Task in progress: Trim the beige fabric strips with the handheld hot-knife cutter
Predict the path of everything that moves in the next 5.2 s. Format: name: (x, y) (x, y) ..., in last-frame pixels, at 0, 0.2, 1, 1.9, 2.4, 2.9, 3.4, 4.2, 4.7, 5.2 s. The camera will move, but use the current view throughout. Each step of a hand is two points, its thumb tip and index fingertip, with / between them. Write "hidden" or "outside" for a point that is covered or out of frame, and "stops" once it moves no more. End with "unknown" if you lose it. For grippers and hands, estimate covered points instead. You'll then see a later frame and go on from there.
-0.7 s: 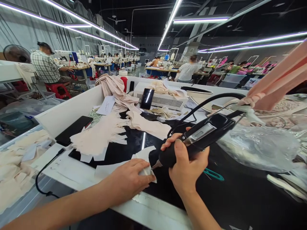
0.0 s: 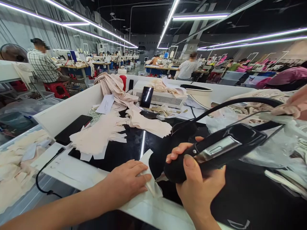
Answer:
black handheld hot-knife cutter: (216, 151) (216, 151) (216, 150) (199, 141) (205, 146) (213, 150) (214, 149) (214, 149) (205, 144) (198, 139)
beige fabric piece: (149, 179) (149, 179) (149, 178) (150, 181) (135, 192) (134, 189) (135, 190) stops
left hand: (149, 188)/(150, 179) (148, 188)/(150, 179) (147, 192)/(151, 178) (149, 199)/(153, 179) (139, 166)/(151, 169) (137, 164)/(149, 170) (140, 168)/(148, 172) (138, 170)/(148, 177) stops
right hand: (182, 149)/(196, 140) (182, 150)/(197, 140) (182, 146)/(197, 138) (175, 138)/(185, 136) (177, 144)/(188, 140) (180, 148)/(194, 139) (182, 149)/(194, 139) (182, 148)/(195, 139) (177, 142)/(191, 136) (173, 137)/(184, 134)

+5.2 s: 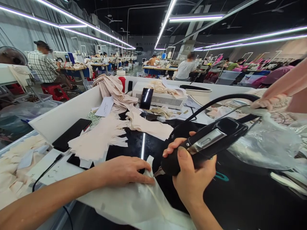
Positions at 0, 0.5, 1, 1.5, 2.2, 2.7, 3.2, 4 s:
black handheld hot-knife cutter: (204, 144) (198, 139) (192, 135) (209, 129) (227, 125) stops
beige fabric piece: (137, 199) (137, 198) (133, 197) (128, 193) (159, 182) (139, 167) (137, 150) (145, 126)
left hand: (140, 175)/(153, 183) (141, 176)/(154, 183) (138, 173)/(153, 180) (141, 169)/(142, 170) (147, 164)/(142, 166) (128, 153)/(130, 159) (133, 130)/(130, 138) (137, 116)/(134, 115)
right hand: (177, 142)/(188, 138) (174, 137)/(184, 135) (169, 136)/(180, 136) (199, 145)/(221, 133) (149, 158)/(135, 172) (133, 150)/(135, 156) (136, 140)/(134, 144) (157, 117)/(159, 118)

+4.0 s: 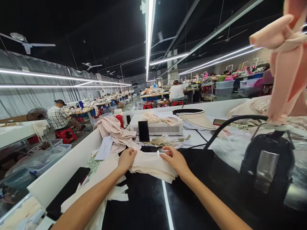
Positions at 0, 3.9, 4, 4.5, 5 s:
beige fabric piece: (150, 163) (143, 170) stops
beige fabric piece: hidden (149, 199) (146, 209) outside outside
left hand: (138, 152)/(135, 150) (123, 201)/(121, 211) (125, 216)/(118, 224) outside outside
right hand: (159, 151)/(161, 150) (161, 194)/(162, 191) (160, 205)/(161, 204) outside (261, 224)/(259, 210)

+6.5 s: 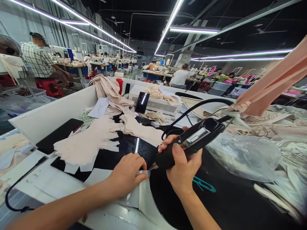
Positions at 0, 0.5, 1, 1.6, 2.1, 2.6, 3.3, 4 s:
black handheld hot-knife cutter: (192, 141) (196, 142) (195, 141) (192, 141) (193, 141) (190, 142) (185, 141) (210, 151)
beige fabric piece: (143, 197) (143, 203) (143, 206) (143, 206) (143, 205) (143, 206) (143, 205) (139, 193)
left hand: (144, 176)/(144, 171) (148, 185)/(146, 185) (144, 183)/(144, 185) (144, 182)/(145, 184) (142, 182)/(144, 184) (143, 182)/(146, 181) (142, 181)/(148, 178) (138, 178)/(139, 180)
right hand: (170, 140)/(181, 130) (168, 141)/(180, 133) (168, 141)/(179, 135) (168, 140)/(180, 132) (170, 140)/(182, 131) (167, 140)/(179, 132) (162, 141)/(173, 133) (176, 141)/(187, 135)

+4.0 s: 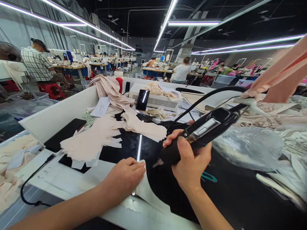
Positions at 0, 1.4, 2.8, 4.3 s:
black handheld hot-knife cutter: (199, 135) (212, 152) (229, 165) (220, 158)
beige fabric piece: (143, 187) (116, 168) (121, 165) (120, 164)
left hand: (142, 172)/(143, 175) (155, 198)/(154, 182) (151, 194)/(150, 183) (150, 193)/(152, 183)
right hand: (176, 134)/(186, 128) (185, 150)/(197, 144) (195, 162)/(209, 149) (187, 152)/(200, 141)

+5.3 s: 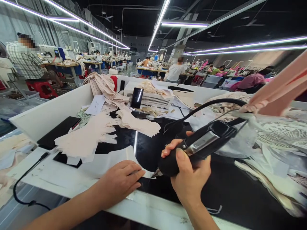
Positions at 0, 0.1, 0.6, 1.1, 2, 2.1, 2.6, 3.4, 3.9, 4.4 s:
black handheld hot-knife cutter: (198, 147) (199, 145) (202, 134) (189, 134) (183, 138) (180, 138) (179, 140) (190, 140) (197, 151) (206, 151)
beige fabric piece: (115, 158) (116, 158) (137, 167) (126, 178) (124, 180) (123, 180) (123, 180) (138, 174) (133, 173) (132, 176)
left hand: (140, 181)/(145, 173) (135, 175)/(142, 170) (127, 179)/(129, 187) (140, 175)/(154, 164) (140, 177)/(153, 166) (140, 176)/(153, 166) (138, 176)/(154, 165) (127, 172)/(135, 172) (133, 157)/(141, 158) (133, 161)/(138, 160)
right hand: (175, 145)/(187, 135) (176, 144)/(186, 135) (181, 133)/(187, 133) (171, 136)/(177, 135) (164, 139)/(169, 137) (162, 140)/(167, 138) (160, 142)/(164, 138) (169, 139)/(176, 132) (174, 149)/(181, 139) (178, 150)/(185, 140)

